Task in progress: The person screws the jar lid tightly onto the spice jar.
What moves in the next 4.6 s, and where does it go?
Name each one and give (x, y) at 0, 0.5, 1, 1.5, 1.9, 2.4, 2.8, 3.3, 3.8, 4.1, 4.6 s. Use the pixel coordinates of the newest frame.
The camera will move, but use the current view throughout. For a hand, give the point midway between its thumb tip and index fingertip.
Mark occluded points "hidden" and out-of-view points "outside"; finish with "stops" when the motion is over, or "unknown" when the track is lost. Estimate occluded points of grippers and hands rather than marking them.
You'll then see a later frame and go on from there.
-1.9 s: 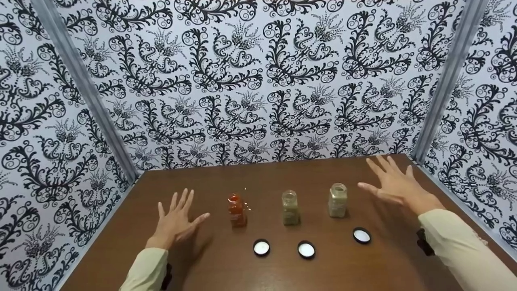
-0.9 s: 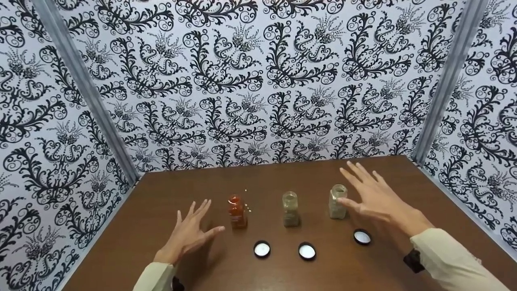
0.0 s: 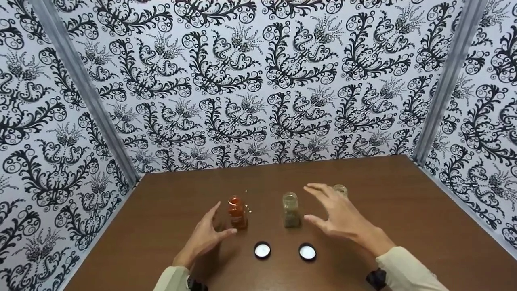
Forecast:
black jar lid with white liner: (263, 251) (263, 251) (263, 251) (263, 251) (263, 251) (263, 253) (259, 244) (256, 231) (252, 218) (249, 212) (246, 208)
left hand: (230, 218) (234, 215) (237, 212) stops
right hand: (306, 204) (285, 219) (265, 236) (260, 251) (258, 259) (262, 258) (254, 247) (257, 235) (248, 218) (247, 217) (243, 212)

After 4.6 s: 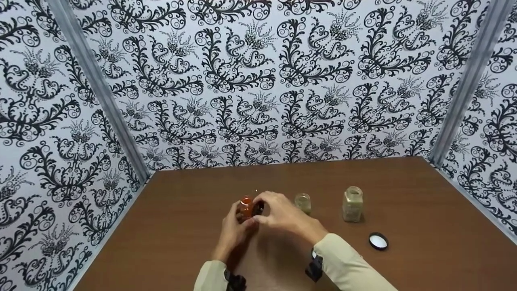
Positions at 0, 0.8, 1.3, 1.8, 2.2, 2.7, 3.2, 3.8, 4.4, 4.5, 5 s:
black jar lid with white liner: (258, 209) (253, 206) (250, 204) (248, 201) stops
right hand: (255, 213) (251, 209) (250, 208) (248, 205) (248, 204) (247, 201) (247, 202) stops

